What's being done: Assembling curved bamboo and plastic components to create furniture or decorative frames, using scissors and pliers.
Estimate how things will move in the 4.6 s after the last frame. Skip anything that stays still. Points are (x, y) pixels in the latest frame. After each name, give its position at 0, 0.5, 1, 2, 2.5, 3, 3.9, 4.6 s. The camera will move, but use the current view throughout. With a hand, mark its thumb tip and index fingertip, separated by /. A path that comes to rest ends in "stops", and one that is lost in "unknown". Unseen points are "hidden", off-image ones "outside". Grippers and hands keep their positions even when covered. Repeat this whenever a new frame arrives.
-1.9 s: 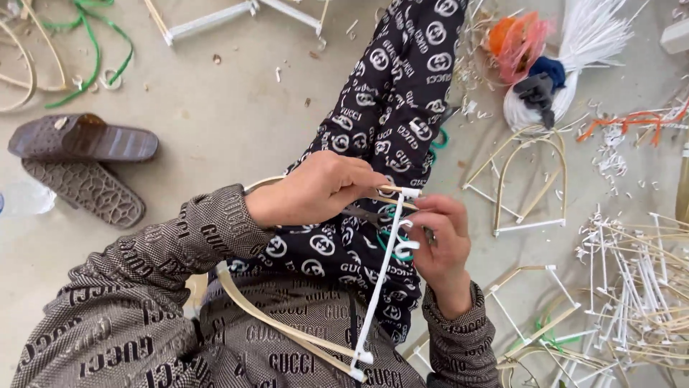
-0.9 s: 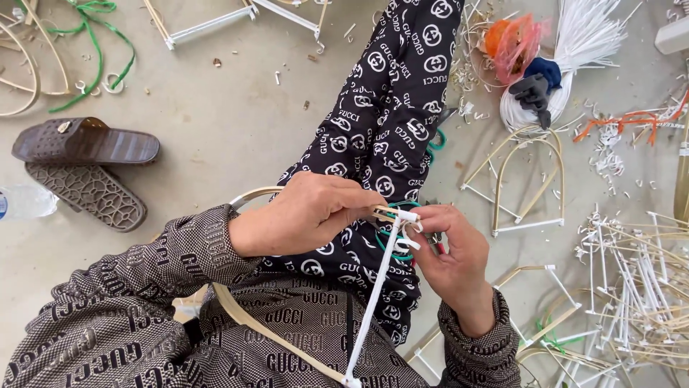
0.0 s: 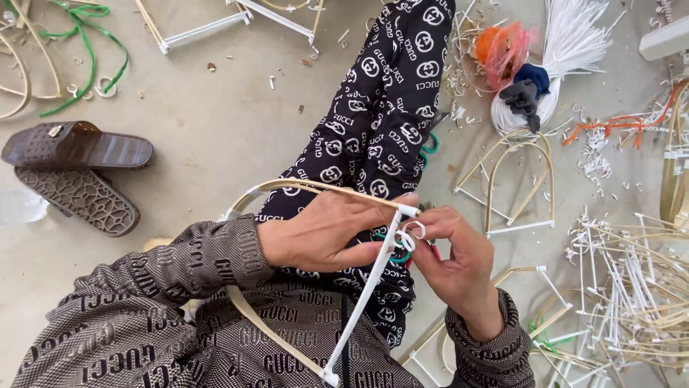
curved bamboo frame with white crossbars: (312, 275) (303, 280) (296, 281) (301, 283) (310, 282) (307, 282) (300, 274) (301, 282)
left hand: (384, 248)/(409, 210) (379, 265)/(392, 221) (377, 266)/(379, 222) (375, 259)/(380, 225) (381, 268)/(399, 255) (386, 264)/(401, 246) (386, 239)/(393, 212) (397, 255)/(402, 231)
right hand: (411, 237)/(419, 231) (392, 253)/(390, 238) (395, 241)/(398, 239) (399, 229)/(401, 225) (416, 192)/(412, 199) (410, 254)/(404, 240) (397, 214)/(397, 219) (408, 206)/(412, 208)

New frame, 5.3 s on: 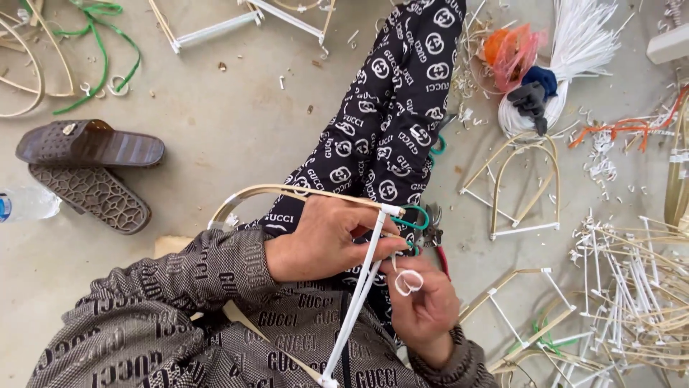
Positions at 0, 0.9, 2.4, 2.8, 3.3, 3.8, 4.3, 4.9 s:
curved bamboo frame with white crossbars: (305, 280) (308, 278) (312, 282) (310, 271) (312, 267) (315, 286) (310, 287) (304, 304)
left hand: (401, 247)/(394, 233) (376, 235)/(393, 226) (383, 245)/(398, 237) (372, 220)/(395, 216) (377, 196)/(396, 191) (384, 229)/(401, 229) (379, 223)/(389, 228) (384, 261)/(409, 258)
right hand: (404, 272)/(412, 270) (417, 194)/(417, 200) (416, 187)/(418, 197) (406, 232)/(406, 238) (394, 206)/(390, 199) (419, 200)/(416, 194) (399, 270)/(401, 262) (407, 194)/(402, 192)

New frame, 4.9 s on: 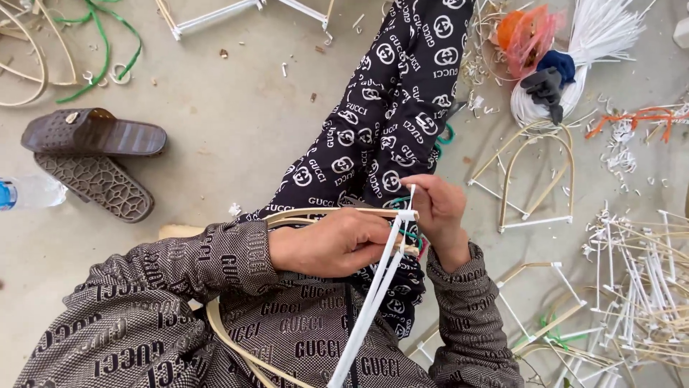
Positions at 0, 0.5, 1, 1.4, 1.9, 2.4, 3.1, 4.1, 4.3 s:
curved bamboo frame with white crossbars: (307, 296) (311, 281) (308, 288) (302, 273) (309, 274) (310, 274) (307, 269) (296, 278) (303, 267)
left hand: (388, 254)/(414, 252) (376, 220)/(398, 216) (380, 238)/(396, 235) (364, 207)/(383, 201) (371, 204)/(390, 196) (371, 200)/(392, 195) (371, 208)/(393, 203) (366, 217)/(384, 213) (370, 205)/(391, 200)
right hand: (413, 186)/(408, 184) (406, 282)/(403, 264) (409, 196)/(402, 210) (401, 225)/(391, 232) (396, 203)/(401, 203) (400, 216)/(393, 205) (394, 253)/(389, 240) (393, 241)/(393, 252) (396, 239)/(389, 235)

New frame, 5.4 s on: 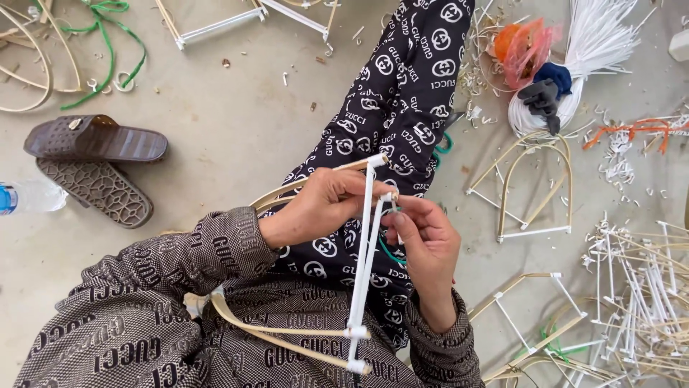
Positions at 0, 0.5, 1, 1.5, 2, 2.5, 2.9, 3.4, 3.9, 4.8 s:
curved bamboo frame with white crossbars: (310, 264) (317, 262) (320, 262) (321, 262) (321, 261) (308, 264) (302, 289) (304, 289) (305, 288) (295, 287)
left hand: (375, 200)/(394, 192) (381, 197)/(401, 189) (381, 197)/(406, 191) (389, 201)/(410, 196) (392, 207)/(400, 206) (383, 203)/(401, 200) (378, 224)/(394, 217) (376, 237)/(389, 237) (381, 240)/(394, 238) (332, 239)/(353, 217)
right hand: (401, 216)/(395, 205) (406, 216)/(404, 207) (416, 207)/(416, 204) (413, 208)/(425, 196) (404, 213)/(403, 201) (406, 214)/(411, 202) (396, 232)/(403, 230) (394, 229)/(395, 219) (410, 221)/(407, 219) (443, 191)/(453, 191)

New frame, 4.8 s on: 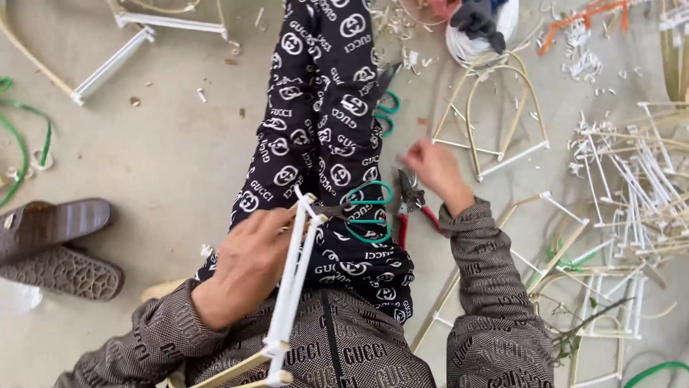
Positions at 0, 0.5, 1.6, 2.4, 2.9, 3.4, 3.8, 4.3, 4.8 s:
curved bamboo frame with white crossbars: (264, 307) (253, 290) (254, 309) (265, 175) (319, 213) (288, 292) (282, 297) (290, 300) (291, 321)
green-handled scissors: (355, 212) (355, 212) (389, 222) (300, 262) stops
red-handled pliers: (411, 203) (411, 203) (411, 203) (411, 203) (411, 203) (411, 203) (412, 205) (435, 223) (405, 219)
left hand: (290, 246)/(304, 218) (287, 215)/(283, 191) (309, 219)/(315, 201) (188, 113)/(170, 73) (243, 249)/(240, 223) (330, 209)/(344, 187) (314, 196)/(333, 178) (330, 202)/(351, 191) (337, 223)/(357, 204)
right hand: (404, 155)/(415, 150) (398, 193)/(402, 185) (408, 233)/(415, 202) (329, 218)/(326, 187) (366, 171)/(355, 164) (332, 217)/(330, 210) (402, 220)/(422, 201) (420, 230)/(427, 216) (410, 223)/(410, 186)

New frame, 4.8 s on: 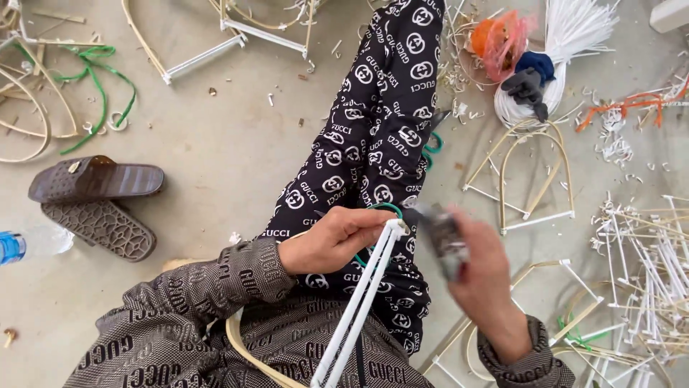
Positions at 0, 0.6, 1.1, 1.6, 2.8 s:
curved bamboo frame with white crossbars: (323, 313) (306, 268) (295, 233) (292, 234) (365, 233)
red-handled pliers: (444, 239) (447, 227) (427, 239) (415, 239) hidden
left hand: (383, 230)/(404, 216) (371, 202)/(393, 190) (397, 226)/(408, 223) (394, 233)/(403, 236) (360, 150)/(377, 130)
right hand: (444, 246)/(454, 210) (432, 240)/(461, 215) (433, 223)/(435, 205) (422, 219)/(421, 214) (431, 179)/(409, 167)

